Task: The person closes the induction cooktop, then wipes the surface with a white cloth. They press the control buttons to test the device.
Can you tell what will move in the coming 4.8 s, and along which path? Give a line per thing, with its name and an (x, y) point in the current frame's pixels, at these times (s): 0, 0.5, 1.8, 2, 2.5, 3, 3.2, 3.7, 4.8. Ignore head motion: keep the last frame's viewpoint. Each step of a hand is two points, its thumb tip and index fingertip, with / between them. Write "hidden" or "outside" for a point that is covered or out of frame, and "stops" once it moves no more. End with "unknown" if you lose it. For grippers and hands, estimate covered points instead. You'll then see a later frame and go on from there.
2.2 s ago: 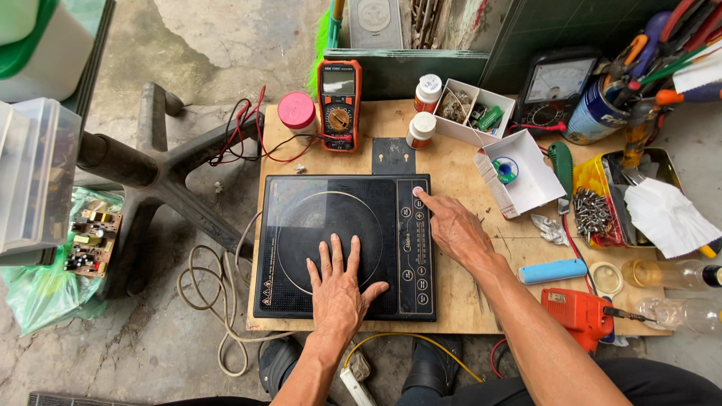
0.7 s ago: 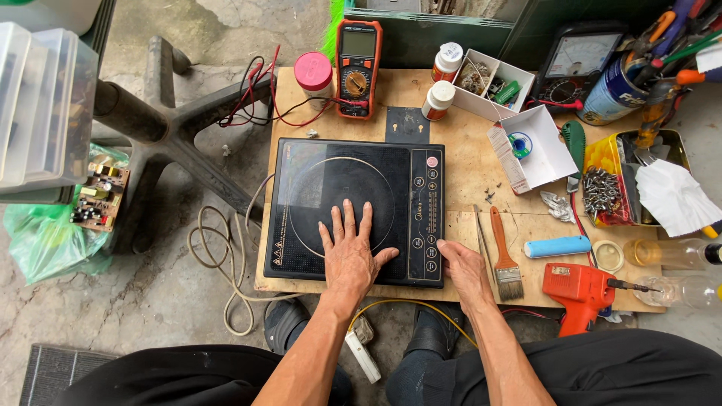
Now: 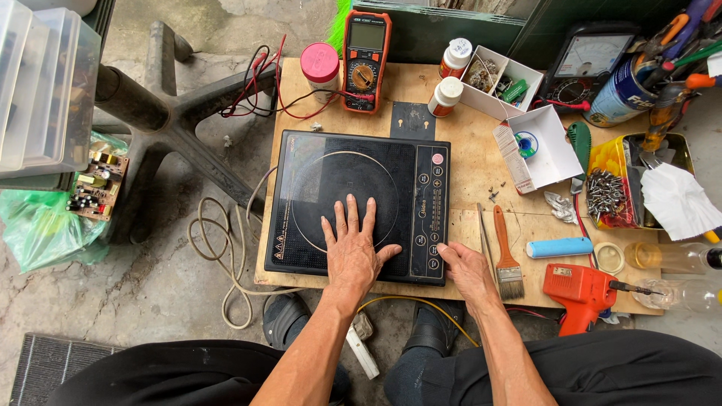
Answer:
right hand: (435, 244)/(434, 240) (432, 251)/(434, 243) (442, 250)/(454, 237) (446, 263)/(443, 235) (444, 272)/(435, 240) (442, 273)/(435, 240) (441, 273)/(435, 240) (448, 285)/(443, 256) (439, 288)/(436, 252)

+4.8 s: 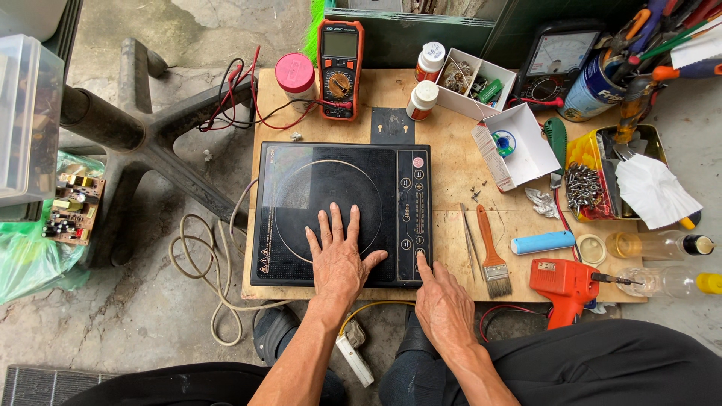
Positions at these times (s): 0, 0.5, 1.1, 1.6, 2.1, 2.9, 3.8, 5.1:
right hand: (426, 289)/(421, 254) (429, 308)/(425, 270) (423, 309)/(421, 268) (419, 310)/(421, 270) (422, 311)/(421, 268) (422, 311)/(422, 270) (410, 282)/(406, 246) (410, 219)/(413, 195)

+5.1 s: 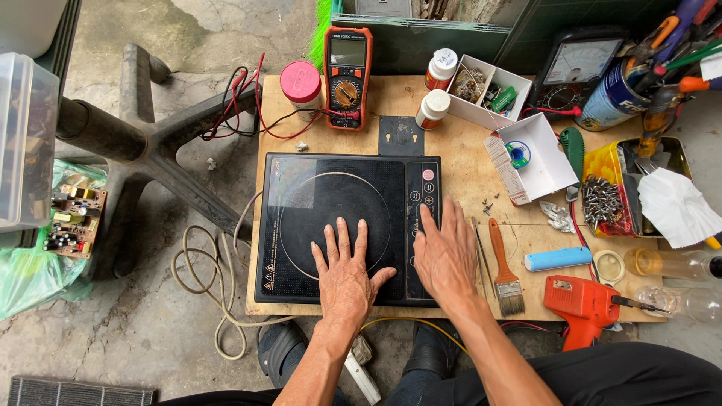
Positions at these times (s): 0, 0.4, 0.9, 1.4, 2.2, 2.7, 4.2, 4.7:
right hand: (420, 236)/(422, 210) (438, 223)/(419, 198) (442, 224)/(419, 198) (441, 225)/(419, 198) (444, 235)/(430, 200) (530, 267)/(534, 232) (443, 193)/(444, 185) (436, 183)/(430, 190)

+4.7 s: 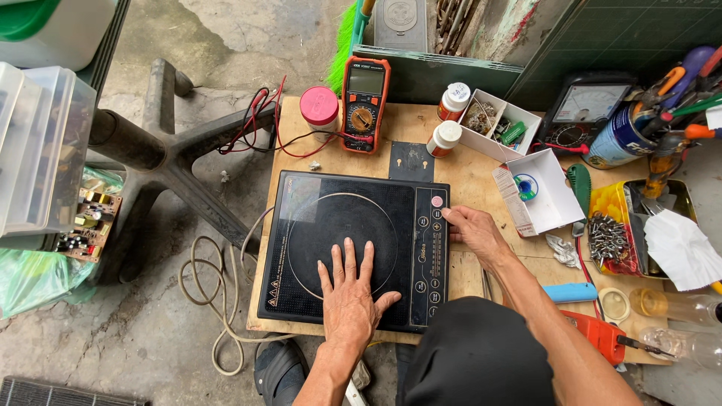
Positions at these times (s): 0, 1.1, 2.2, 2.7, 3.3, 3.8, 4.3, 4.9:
right hand: (442, 211)/(436, 218) (436, 214)/(439, 221) (434, 215)/(437, 221) (434, 226)/(434, 229) (434, 224)/(436, 230) (440, 224)/(443, 230) (441, 267)/(442, 270) (431, 286)/(432, 283)

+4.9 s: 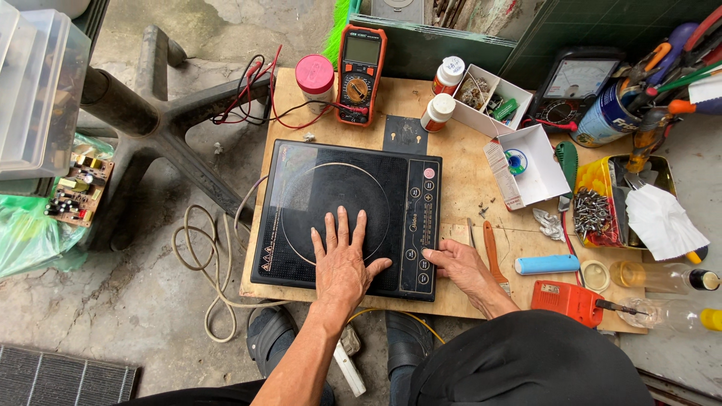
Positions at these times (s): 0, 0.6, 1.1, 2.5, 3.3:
right hand: (422, 252)/(423, 251) (421, 252)/(423, 251) (423, 253)/(425, 253) (430, 173)/(431, 178) (420, 214)/(423, 211)

